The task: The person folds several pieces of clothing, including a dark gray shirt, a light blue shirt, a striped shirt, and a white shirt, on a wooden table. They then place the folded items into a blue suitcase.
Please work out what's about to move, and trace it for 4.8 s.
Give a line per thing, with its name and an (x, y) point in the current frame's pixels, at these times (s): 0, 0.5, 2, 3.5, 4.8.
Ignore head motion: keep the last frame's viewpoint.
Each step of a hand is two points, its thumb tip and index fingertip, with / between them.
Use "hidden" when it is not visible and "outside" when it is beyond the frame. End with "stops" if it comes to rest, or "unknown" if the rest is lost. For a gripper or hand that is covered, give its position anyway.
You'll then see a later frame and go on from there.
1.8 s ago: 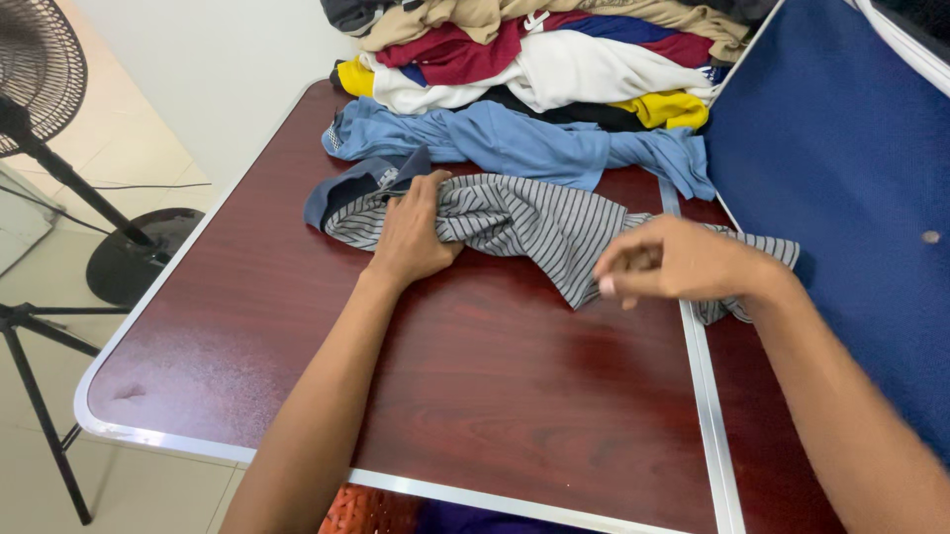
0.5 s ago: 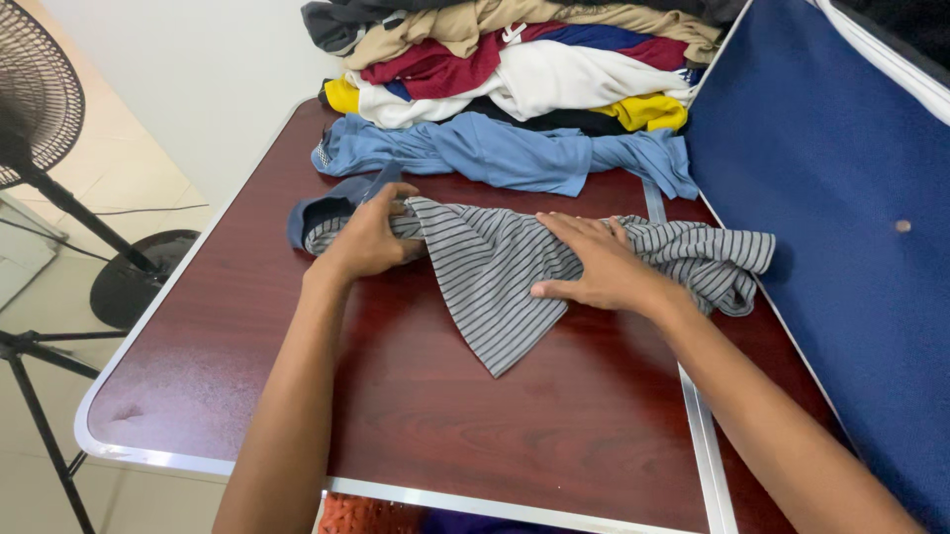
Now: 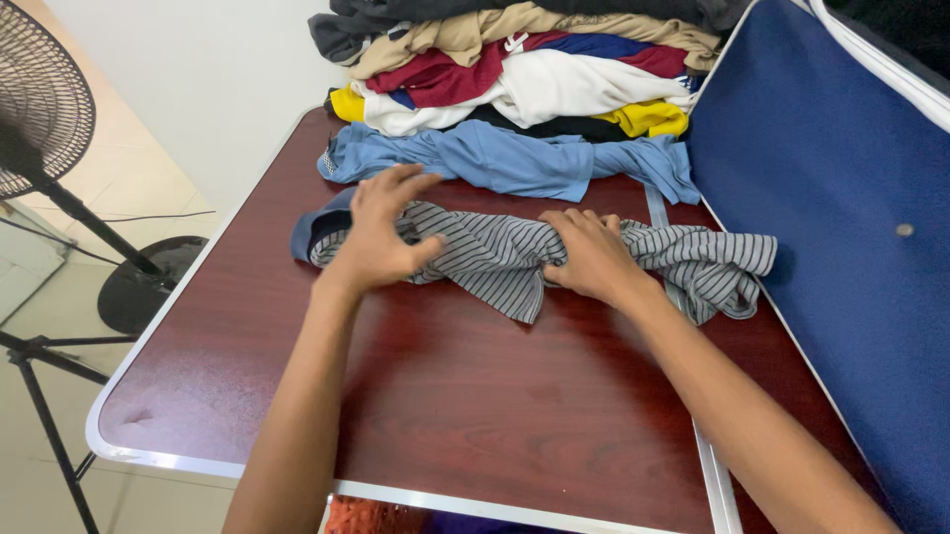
left hand: (440, 251)/(441, 190) (480, 272)/(479, 216) (499, 281)/(475, 237) (500, 270)/(474, 234) (354, 273)/(402, 220)
right hand: (545, 274)/(543, 218) (546, 268)/(544, 211) (697, 299)/(684, 225) (649, 274)/(661, 249) (608, 280)/(597, 235)

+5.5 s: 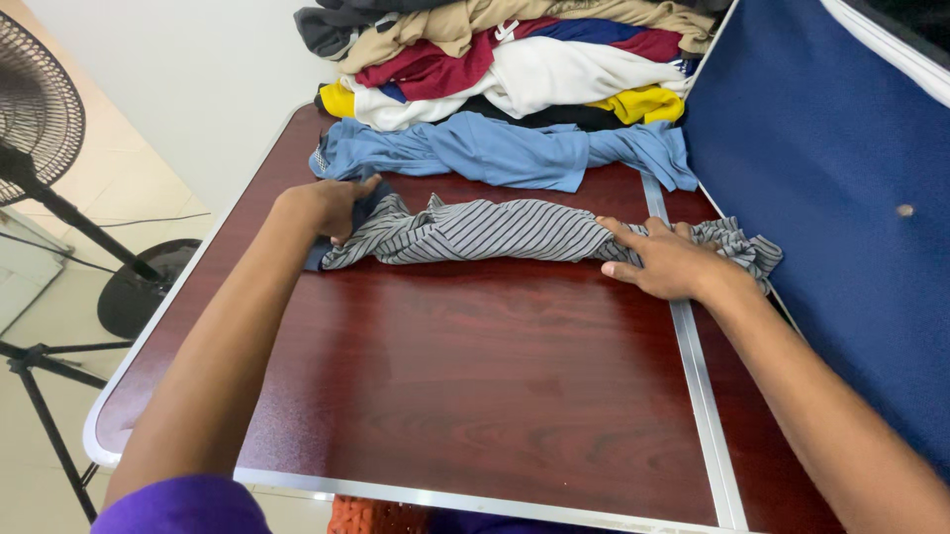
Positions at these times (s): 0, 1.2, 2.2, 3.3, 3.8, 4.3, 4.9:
gray striped polo shirt: (527, 231) (530, 234) (513, 142) (511, 144) (525, 120) (572, 148) (572, 148)
left hand: (331, 245)/(377, 179) (366, 268)/(351, 222) (359, 144)/(367, 116) (415, 157)/(370, 107) (526, 142)/(516, 93) outside outside
right hand: (604, 270)/(599, 223) (610, 257)/(610, 225) (596, 120)/(602, 106) (612, 163)/(663, 107) (690, 161)/(711, 129) outside outside

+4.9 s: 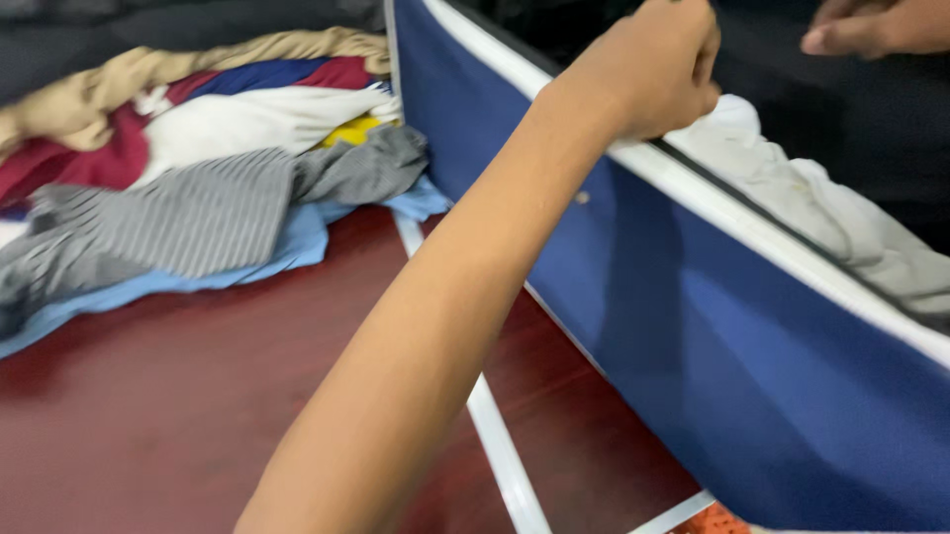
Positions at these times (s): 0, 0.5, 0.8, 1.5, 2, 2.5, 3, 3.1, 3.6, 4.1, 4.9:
white polo shirt: (727, 136) (727, 136) (727, 136) (806, 47) outside outside outside outside (769, 21) outside (296, 282)
left hand: (702, 92)/(679, 87) (710, 120)/(729, 82) (693, 48)/(698, 29) (719, 86)/(727, 40) outside outside outside outside outside/(717, 5) outside outside
right hand: (794, 47)/(817, 39) (779, 128)/(782, 103) (722, 189)/(727, 158) outside outside outside (746, 94)/(744, 46) (743, 97)/(737, 45) (843, 34)/(826, 8) outside outside/(51, 394)

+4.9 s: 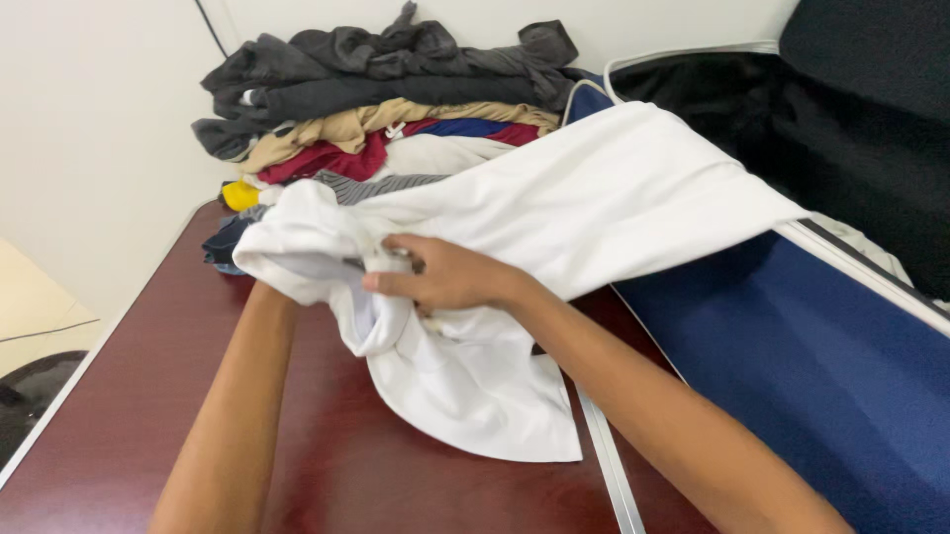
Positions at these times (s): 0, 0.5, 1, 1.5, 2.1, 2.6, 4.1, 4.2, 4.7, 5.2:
white polo shirt: (557, 230) (562, 299) (526, 278) (429, 295) (420, 298) (427, 308) (409, 322) (406, 304) (416, 274) (410, 337)
left hand: (360, 230)/(360, 206) (360, 246)/(361, 237) (478, 346)/(436, 269) (357, 305)/(338, 285) (365, 403)/(387, 314) (373, 297)/(352, 324) (363, 309)/(345, 286) (354, 279)/(332, 260) (389, 314)/(372, 263) (334, 295)/(323, 266)
right hand: (368, 288)/(380, 260) (612, 242)/(576, 180) (647, 159)/(626, 153) (534, 276)/(543, 251) (560, 334)/(552, 279) (549, 322)/(536, 290) (566, 300)/(557, 273) (561, 297)/(558, 269) (558, 317)/(542, 284) (552, 306)/(544, 272)

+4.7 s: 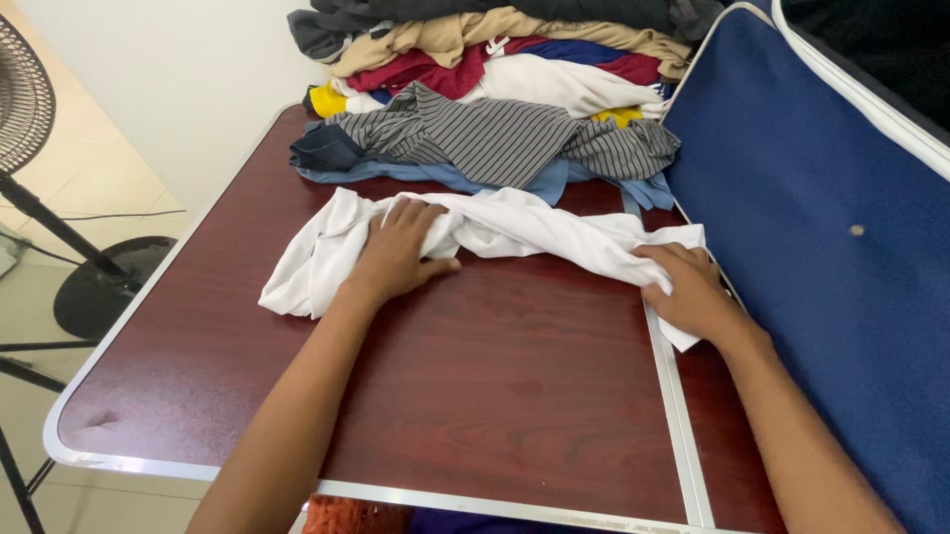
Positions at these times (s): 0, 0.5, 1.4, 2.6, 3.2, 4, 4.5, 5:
white polo shirt: (490, 227) (477, 297) (470, 268) (472, 244) (470, 262) (471, 230) (456, 265) (453, 258)
left hand: (457, 269)/(443, 209) (400, 242)/(390, 207) (400, 263)/(416, 235) (368, 231)/(370, 194) (394, 290)/(404, 250) (379, 245)/(388, 209) (388, 233)/(368, 201) (368, 296)/(371, 254)
right hand: (648, 295)/(634, 255) (645, 283)/(640, 241) (672, 273)/(653, 245) (667, 269)/(660, 246) (667, 266)/(657, 244) (664, 263)/(650, 238) stops

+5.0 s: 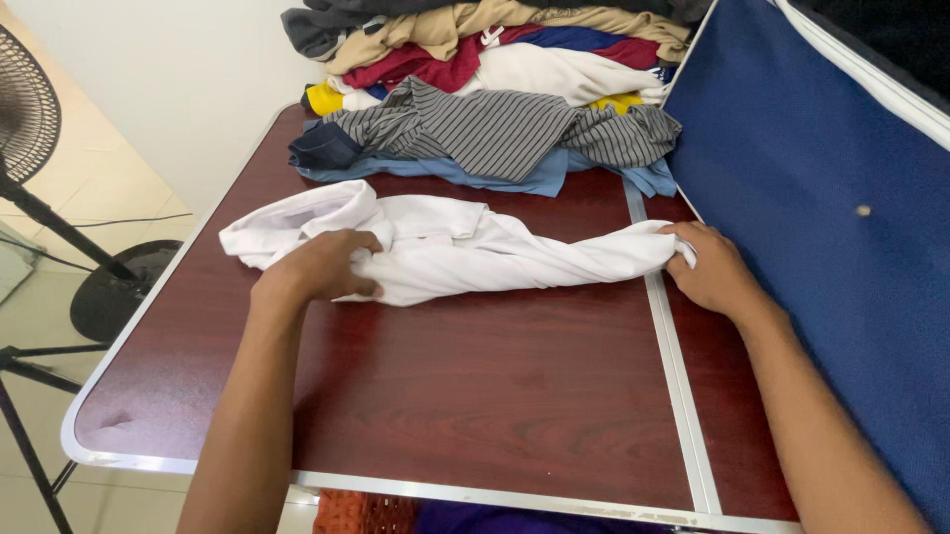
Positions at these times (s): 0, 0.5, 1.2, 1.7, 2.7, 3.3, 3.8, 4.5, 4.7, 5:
white polo shirt: (457, 255) (456, 241) (478, 220) (467, 251) (456, 242) (453, 243) (452, 248) (459, 244) (466, 250) (460, 243)
left hand: (372, 295)/(374, 253) (379, 234)/(350, 208) (378, 208)/(377, 179) (402, 222)/(384, 213) (393, 229)/(373, 215) (344, 234)/(347, 205) (344, 260)/(368, 227) (365, 226)/(375, 205) (374, 250)/(380, 211) (365, 285)/(381, 223)

